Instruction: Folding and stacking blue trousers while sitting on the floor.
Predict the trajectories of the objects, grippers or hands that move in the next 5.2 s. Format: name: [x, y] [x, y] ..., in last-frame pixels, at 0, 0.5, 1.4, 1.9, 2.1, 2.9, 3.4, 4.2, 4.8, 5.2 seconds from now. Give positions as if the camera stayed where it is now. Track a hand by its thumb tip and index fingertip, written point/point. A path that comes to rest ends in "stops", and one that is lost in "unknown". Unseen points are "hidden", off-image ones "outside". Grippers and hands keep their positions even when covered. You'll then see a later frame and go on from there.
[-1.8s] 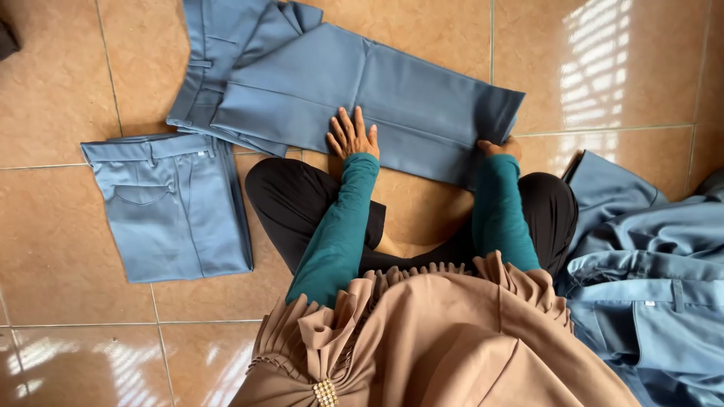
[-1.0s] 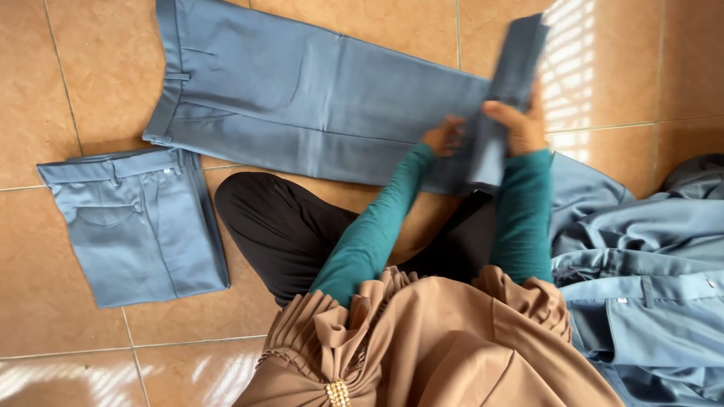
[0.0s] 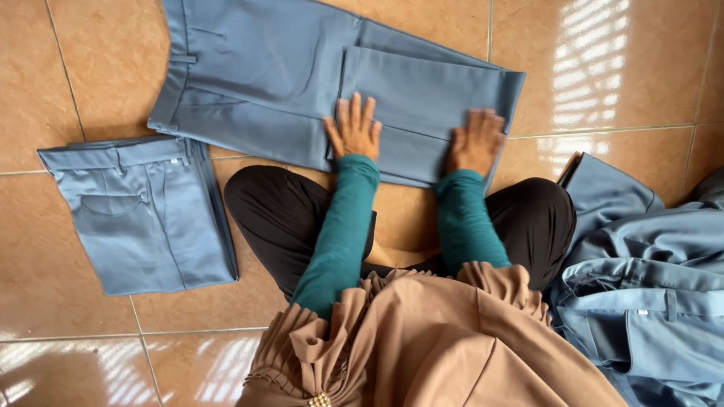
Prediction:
blue trousers: [337, 93] [335, 89] [338, 99] [446, 115] [416, 110] [424, 112] [417, 120] [419, 116] [413, 123] [411, 122]
left hand: [378, 122]/[371, 98] [385, 88]/[381, 60] [373, 153]/[350, 133] [434, 180]/[449, 162] [428, 187]/[435, 184] [347, 141]/[332, 129] [350, 142]/[327, 118] [403, 108]/[403, 82] [357, 147]/[317, 125] [365, 161]/[330, 156]
right hand: [459, 127]/[475, 108] [471, 95]/[486, 70] [471, 155]/[506, 139] [546, 127]/[547, 108] [424, 101]/[460, 60] [430, 146]/[436, 117] [426, 136]/[433, 112] [423, 100]/[432, 74] [445, 162]/[465, 144] [453, 166]/[465, 126]

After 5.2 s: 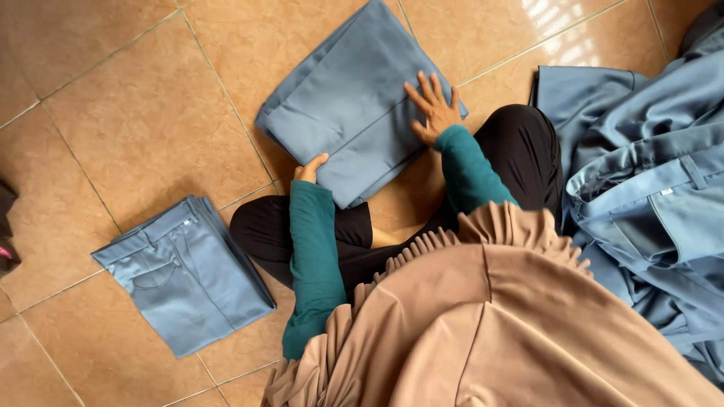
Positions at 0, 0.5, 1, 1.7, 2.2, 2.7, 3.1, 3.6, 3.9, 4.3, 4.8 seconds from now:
blue trousers: [356, 104] [312, 143] [330, 92] [351, 95] [350, 89] [357, 83] [373, 79] [247, 129] [188, 237] [206, 261] [191, 287]
left hand: [330, 154]/[306, 165] [281, 169]/[265, 171] [348, 115]/[352, 127] [277, 163]/[253, 178] [350, 110]/[341, 88] [307, 120]/[274, 111] [325, 117]/[310, 121] [200, 158]/[181, 161] [132, 281]/[118, 287] [172, 310]/[167, 313] [166, 272]/[139, 283]
right hand: [411, 126]/[405, 86] [409, 155]/[380, 135] [385, 149]/[391, 138] [414, 140]/[423, 123] [370, 99]/[374, 71] [397, 79]/[396, 63] [407, 78]/[421, 60] [245, 134]/[245, 108] [170, 236]/[169, 208] [225, 266]/[228, 251] [186, 237]/[162, 222]

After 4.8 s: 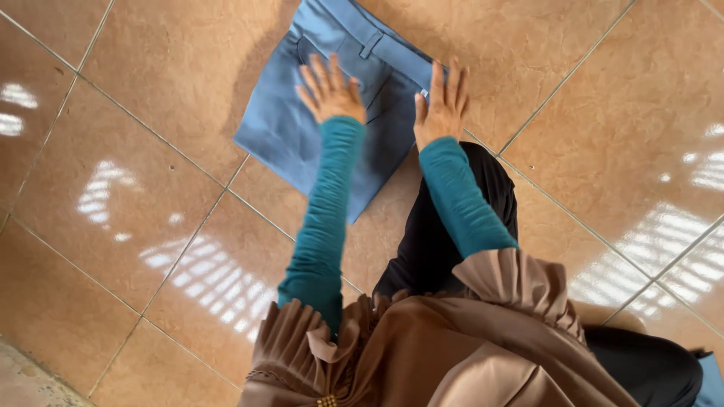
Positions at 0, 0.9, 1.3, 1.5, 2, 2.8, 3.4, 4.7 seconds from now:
left hand: [354, 78]/[330, 54] [425, 96]/[407, 72] [512, 115]/[508, 84] [529, 125]/[532, 94] [695, 285]/[709, 263] outside outside outside
right hand: [421, 92]/[438, 60] [430, 89]/[439, 55] [519, 110]/[546, 87] [533, 122]/[562, 105] [700, 286]/outside outside outside outside

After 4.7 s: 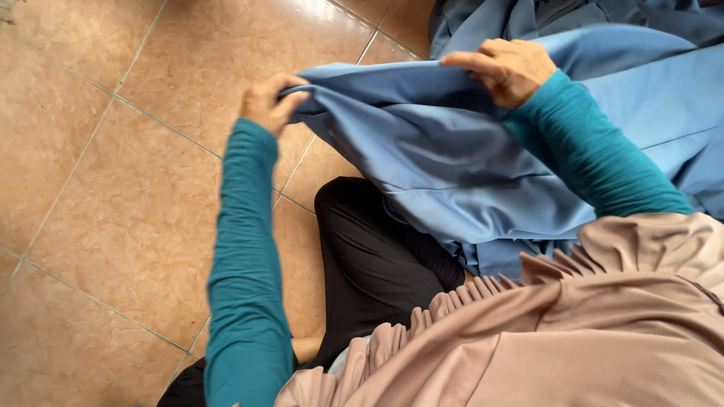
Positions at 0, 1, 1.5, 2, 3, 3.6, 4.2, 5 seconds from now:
blue trousers: [475, 147] [467, 125] [412, 101] [254, 159] [199, 266] [189, 292] [176, 295] [183, 283]
left hand: [305, 95]/[306, 87] [237, 115]/[249, 101] [196, 154]/[208, 156] [120, 289]/[119, 287] [133, 358]/[160, 348] [202, 302]/[229, 293] [140, 336]/[174, 330] [118, 330]/[153, 309]
right hand: [477, 66]/[447, 58] [494, 47]/[493, 30] [419, 145]/[392, 130] [281, 188]/[266, 183] [271, 261]/[262, 260] [268, 265]/[262, 264] [249, 215]/[225, 226] [276, 162]/[279, 163]

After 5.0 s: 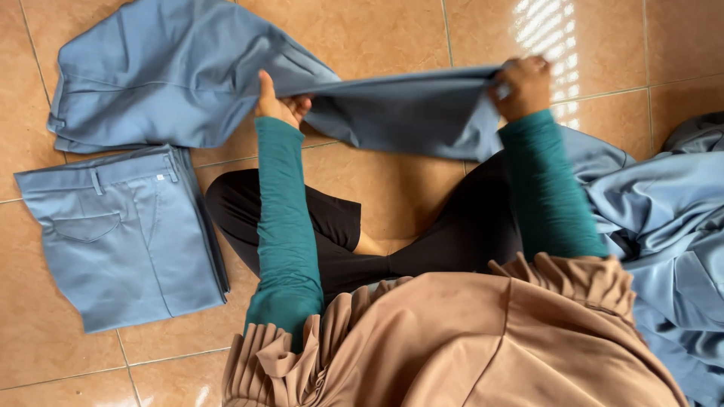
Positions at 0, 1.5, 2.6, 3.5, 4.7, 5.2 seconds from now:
blue trousers: [277, 90] [282, 87] [385, 92] [333, 84] [340, 87] [397, 93]
left hand: [263, 68]/[286, 83] [268, 135]/[260, 153] [413, 119]/[409, 98] [342, 101]/[335, 96] [358, 129]/[352, 104] [438, 177]/[429, 147]
right hand: [492, 80]/[499, 82] [465, 94]/[481, 98] [599, 94]/[594, 74] [443, 87]/[443, 70] [498, 91]/[510, 66] [489, 46]/[504, 29]

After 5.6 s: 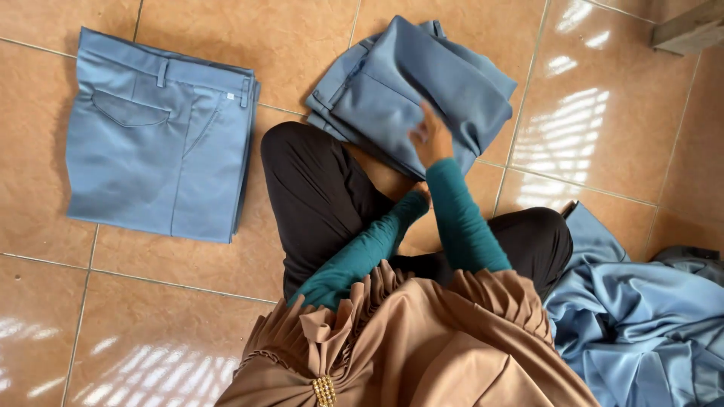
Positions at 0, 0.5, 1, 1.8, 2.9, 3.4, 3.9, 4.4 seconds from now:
blue trousers: [413, 99] [415, 94] [423, 99] [417, 79] [443, 120] [450, 120] [439, 124] [472, 123]
left hand: [429, 167]/[421, 170] [365, 118]/[326, 125] [386, 130]/[342, 143] [521, 20]/outside [372, 95]/[355, 94] [387, 140]/[375, 140] [373, 120]/[345, 123] [405, 89]/[394, 85]
right hand: [411, 132]/[422, 102] [406, 187]/[416, 149] [444, 166]/[446, 145] [488, 160]/[482, 158] [510, 163]/[507, 167] [506, 164]/[502, 170] [495, 162]/[497, 173] [547, 141]/[540, 146]

